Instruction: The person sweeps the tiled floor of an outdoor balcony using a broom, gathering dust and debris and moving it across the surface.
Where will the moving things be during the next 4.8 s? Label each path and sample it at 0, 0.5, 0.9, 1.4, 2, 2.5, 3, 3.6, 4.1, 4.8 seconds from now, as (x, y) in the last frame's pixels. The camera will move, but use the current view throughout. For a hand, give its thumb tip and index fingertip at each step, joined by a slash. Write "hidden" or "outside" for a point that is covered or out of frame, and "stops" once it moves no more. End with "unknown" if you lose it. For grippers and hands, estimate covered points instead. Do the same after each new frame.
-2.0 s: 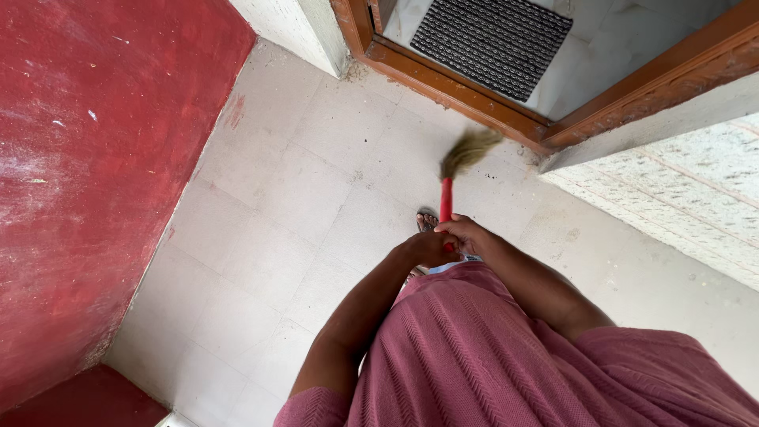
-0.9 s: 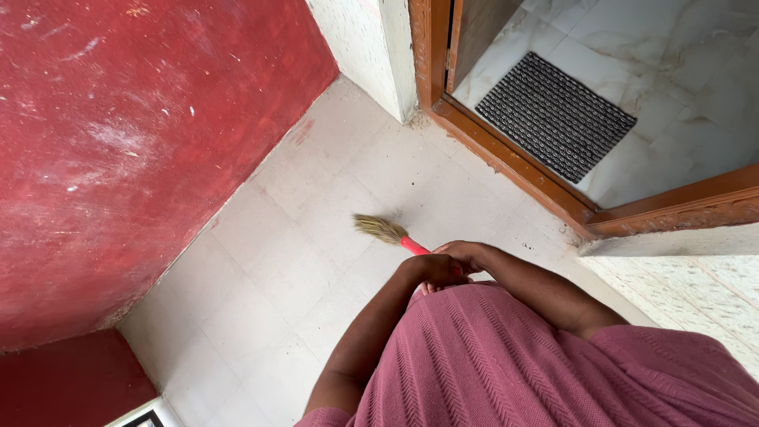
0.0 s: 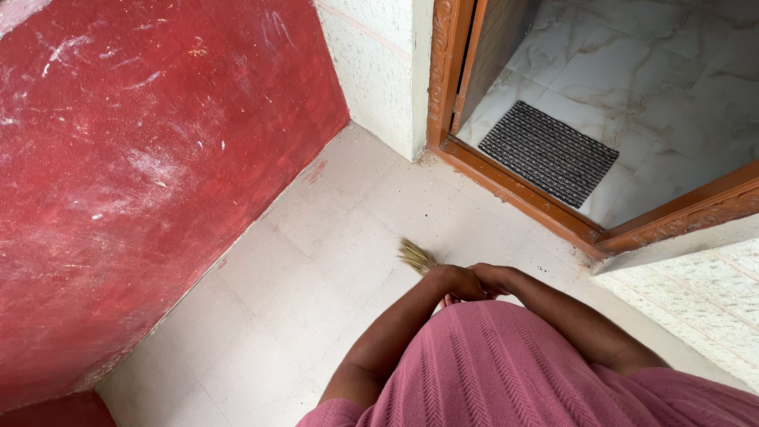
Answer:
grass broom with red handle: (427, 266) (423, 273) (448, 251) (448, 267) (532, 229) (515, 245) (541, 200) (505, 232) (524, 250) (450, 228)
left hand: (489, 303)/(478, 304) (475, 312)/(462, 311) (486, 318)/(479, 306) (505, 308)/(496, 301) (547, 299)/(538, 300) (535, 293)/(527, 298) (554, 280)/(542, 283) (528, 287)/(521, 294) (508, 307)/(503, 314) (447, 320)/(442, 320)
right hand: (466, 274)/(460, 283) (466, 273)/(458, 279) (471, 270)/(464, 267) (488, 273)/(480, 270) (522, 271)/(514, 272) (501, 276)/(496, 280) (535, 253)/(528, 257) (497, 279)/(501, 274) (489, 288)/(495, 283) (434, 287)/(447, 282)

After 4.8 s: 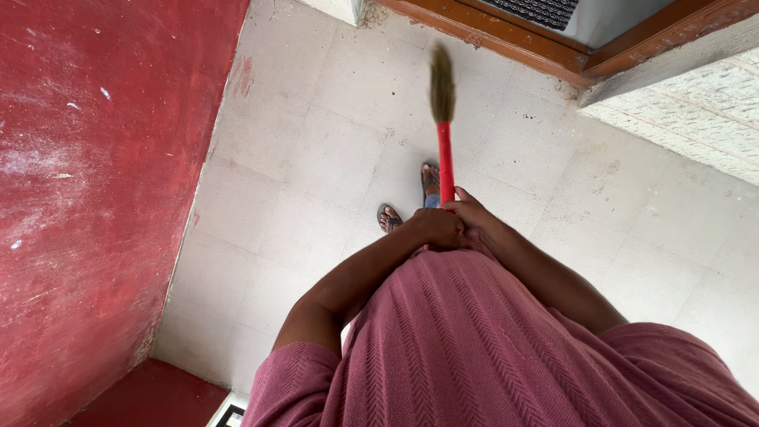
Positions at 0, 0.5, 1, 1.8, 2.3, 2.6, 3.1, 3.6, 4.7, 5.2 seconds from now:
grass broom with red handle: (444, 132) (402, 105) (400, 66) (363, 157) (355, 221) (314, 213) (444, 164) (405, 58) (287, 120) (298, 58)
left hand: (468, 244)/(461, 241) (474, 186)/(468, 189) (472, 124)/(468, 133) (429, 227)/(426, 232) (401, 286)/(399, 287) (393, 284)/(391, 282) (418, 236)/(418, 234) (435, 154)/(433, 160) (358, 164)/(355, 168) (333, 116)/(338, 122)
right hand: (441, 205)/(450, 188) (438, 158)/(436, 151) (434, 118)/(435, 107) (397, 199)/(392, 195) (371, 254)/(374, 244) (362, 258)/(362, 243) (411, 203)/(413, 201) (414, 134)/(424, 118) (335, 149)/(341, 143) (324, 117)/(330, 106)

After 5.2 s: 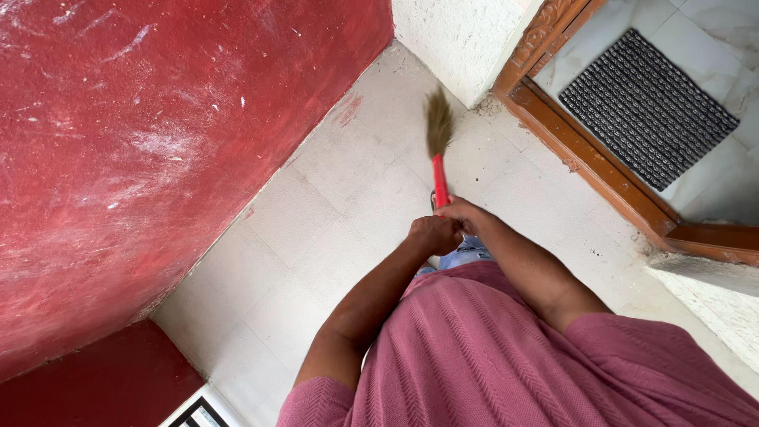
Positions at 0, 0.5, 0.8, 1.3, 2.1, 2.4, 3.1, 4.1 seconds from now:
grass broom with red handle: (438, 163) (436, 71) (407, 99) (399, 82) (384, 191) (350, 241) (386, 287) (378, 316)
left hand: (456, 237)/(454, 238) (475, 160)/(472, 165) (465, 142)/(464, 154) (440, 137)/(440, 139) (436, 244)/(436, 243) (429, 294)/(429, 286) (448, 355)/(447, 348) (480, 384)/(476, 377)
right hand: (434, 216)/(439, 202) (447, 143)/(451, 131) (432, 142)/(431, 141) (417, 141)/(423, 120) (408, 228)/(412, 211) (395, 262)/(394, 251) (406, 325)/(410, 304) (434, 353)/(426, 325)

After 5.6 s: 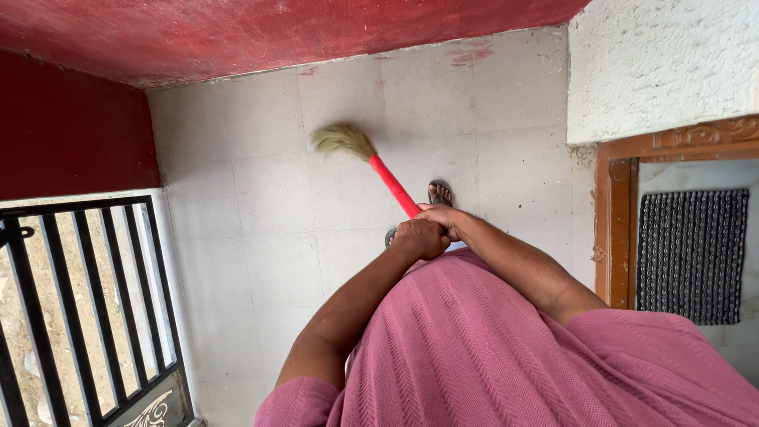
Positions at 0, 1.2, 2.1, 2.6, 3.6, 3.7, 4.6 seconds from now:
grass broom with red handle: (377, 164) (370, 91) (261, 141) (259, 97) (184, 115) (165, 115) (87, 83)
left hand: (444, 241)/(435, 240) (406, 168)/(402, 169) (326, 177)/(330, 179) (305, 168)/(312, 172) (239, 124)/(251, 133) (234, 119)/(244, 129) (136, 101)/(149, 110)
right hand: (414, 219)/(414, 211) (386, 159)/(391, 146) (311, 180)/(313, 171) (301, 164)/(307, 152) (241, 138)/(247, 130) (231, 136)/(237, 127) (154, 116)/(165, 108)

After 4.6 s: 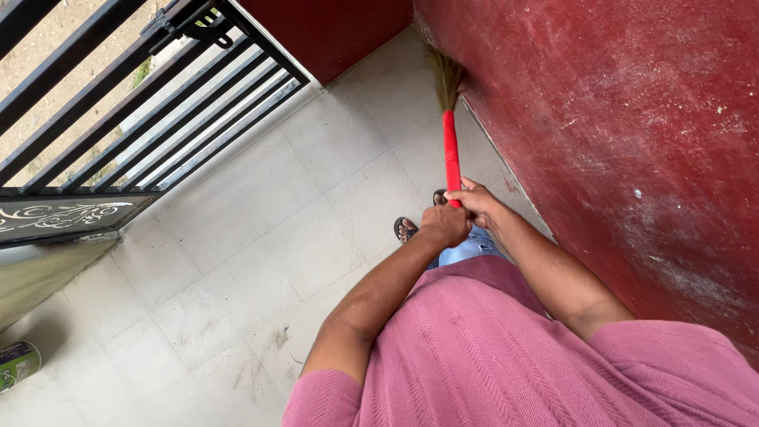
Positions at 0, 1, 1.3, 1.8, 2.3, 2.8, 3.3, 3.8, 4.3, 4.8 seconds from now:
grass broom with red handle: (449, 122) (362, 122) (345, 133) (330, 208) (359, 222) (282, 231) (272, 209) (266, 155) (200, 189) (268, 256)
left hand: (469, 221)/(461, 221) (426, 175)/(418, 176) (429, 194)/(426, 195) (401, 251)/(396, 248) (411, 275)/(406, 273) (384, 277)/(381, 273) (340, 231)/(339, 231) (305, 201)/(308, 196) (295, 211)/(294, 208) (306, 285)/(313, 282)
right hand: (445, 195)/(450, 179) (396, 165)/(398, 156) (400, 182)/(395, 170) (371, 238)/(371, 231) (379, 258)/(386, 256) (350, 259)/(349, 236) (317, 229)/(317, 223) (300, 191)/(312, 174) (264, 208)/(261, 203) (305, 280)/(311, 282)

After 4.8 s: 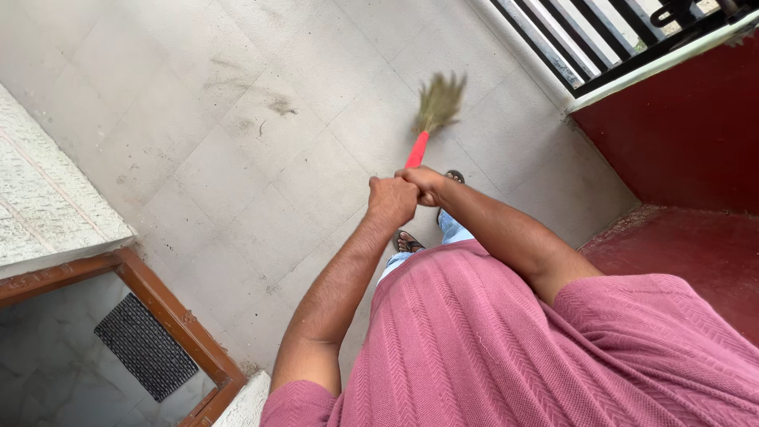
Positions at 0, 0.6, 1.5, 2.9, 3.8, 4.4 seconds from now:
grass broom with red handle: (422, 139) (429, 230) (386, 269) (358, 165) (382, 151) (405, 124)
left hand: (408, 200)/(410, 203) (407, 281)/(406, 283) (386, 304)/(380, 303) (479, 216)/(465, 189) (511, 200)/(496, 172) (521, 136)/(504, 114)
right hand: (395, 176)/(393, 182) (405, 246)/(402, 249) (371, 276)/(370, 287) (430, 198)/(418, 173) (460, 185)/(443, 164) (474, 133)/(463, 126)

